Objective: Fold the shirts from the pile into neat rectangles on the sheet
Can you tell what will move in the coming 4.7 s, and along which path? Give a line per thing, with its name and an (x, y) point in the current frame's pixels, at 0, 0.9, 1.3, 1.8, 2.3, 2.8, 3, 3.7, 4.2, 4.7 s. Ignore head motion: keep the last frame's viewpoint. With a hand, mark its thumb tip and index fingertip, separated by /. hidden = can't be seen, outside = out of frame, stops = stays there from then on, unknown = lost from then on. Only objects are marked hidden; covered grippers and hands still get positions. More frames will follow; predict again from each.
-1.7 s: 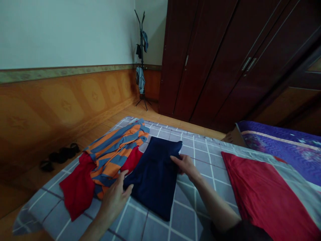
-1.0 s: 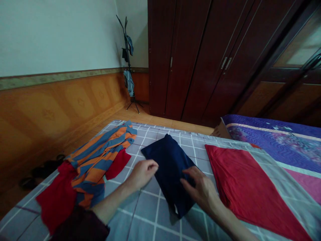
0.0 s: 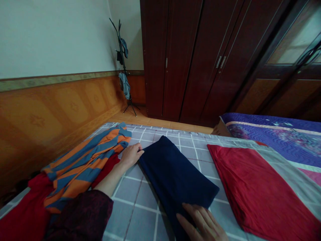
navy blue shirt: (176, 181) (172, 182) (173, 187) (172, 186) (173, 185) (175, 185) (174, 185) (174, 185) (173, 181) (172, 183)
left hand: (142, 151)/(141, 151) (170, 148)/(168, 140) (185, 165)/(186, 152) (182, 170)/(181, 150) (183, 198)/(186, 162) (173, 189)/(170, 157) (155, 161)/(151, 147) (176, 159)/(177, 150) (185, 205)/(189, 178) (159, 176)/(157, 157)
right hand: (190, 228)/(178, 217) (183, 225)/(175, 221) (195, 214)/(195, 189) (191, 215)/(195, 187) (187, 236)/(179, 211) outside/(173, 226) outside/(173, 228) outside/(172, 226) (198, 219)/(189, 202) (198, 205)/(194, 194)

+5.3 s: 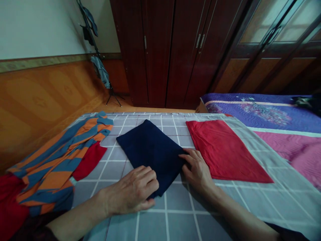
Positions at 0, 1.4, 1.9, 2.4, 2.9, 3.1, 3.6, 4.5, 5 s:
navy blue shirt: (151, 154) (153, 151) (153, 152) (153, 160) (159, 167) (159, 165) (160, 169) (234, 145) (229, 147)
left hand: (154, 198)/(153, 191) (156, 200)/(159, 200) (159, 203)/(161, 202) (162, 211)/(164, 208) (139, 144)/(138, 138) (144, 136)/(136, 135) (145, 136)/(142, 135) (225, 111)/(219, 109) (209, 123)/(207, 116)
right hand: (187, 164)/(178, 156) (194, 154)/(188, 149) (194, 158)/(187, 153) (170, 188)/(165, 203) (168, 191)/(170, 196) (168, 189)/(169, 190) (170, 207)/(168, 178) (243, 167)/(242, 156) (246, 170)/(238, 167)

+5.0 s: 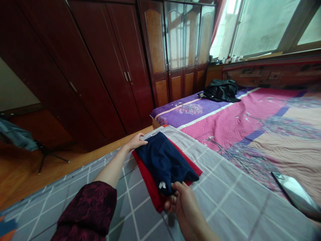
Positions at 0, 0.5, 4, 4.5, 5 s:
navy blue shirt: (165, 161) (164, 163) (97, 180) stops
left hand: (147, 144)/(145, 137) (141, 143)/(139, 141) outside outside outside

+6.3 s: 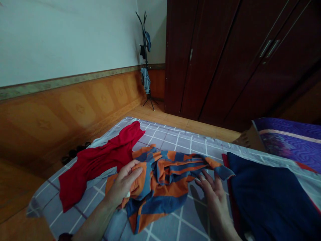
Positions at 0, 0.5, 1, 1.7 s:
orange and blue striped shirt: (160, 181) (162, 175) (176, 175) (186, 183)
left hand: (143, 167)/(145, 167) (134, 158)/(133, 151) (157, 188)/(156, 146) (164, 137)/(164, 141)
right hand: (203, 176)/(211, 165) (203, 179)/(202, 173) (148, 221)/(159, 184) (217, 197)/(221, 202)

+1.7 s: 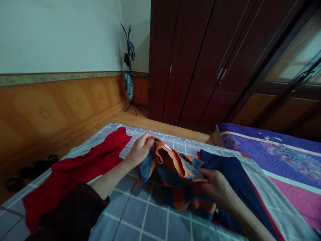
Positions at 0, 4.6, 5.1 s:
orange and blue striped shirt: (173, 174) (152, 181) (153, 180)
left hand: (154, 139)/(154, 142) (98, 214)/(110, 212) (90, 218)/(97, 217)

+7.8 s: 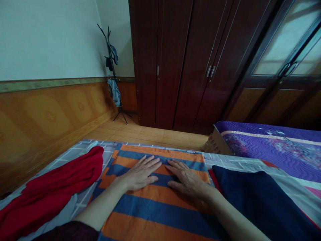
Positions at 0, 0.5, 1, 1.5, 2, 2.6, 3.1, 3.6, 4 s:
orange and blue striped shirt: (158, 194) (158, 196) (157, 196) (150, 212) (150, 217) (152, 213) (154, 215) (153, 223) outside
left hand: (154, 172)/(158, 160) (151, 165)/(152, 153) (136, 155)/(135, 147) (89, 200)/(86, 198) (69, 213)/(67, 220) (126, 177)/(122, 163) (126, 168)/(120, 157) (125, 197)/(121, 177) (123, 198)/(120, 177)
right hand: (172, 176)/(169, 162) (171, 171)/(171, 157) (177, 164)/(179, 153) (179, 163)/(180, 152) (179, 163)/(181, 153) (179, 163)/(180, 153) (180, 163)/(181, 153) (181, 163)/(182, 154) outside/(137, 208)

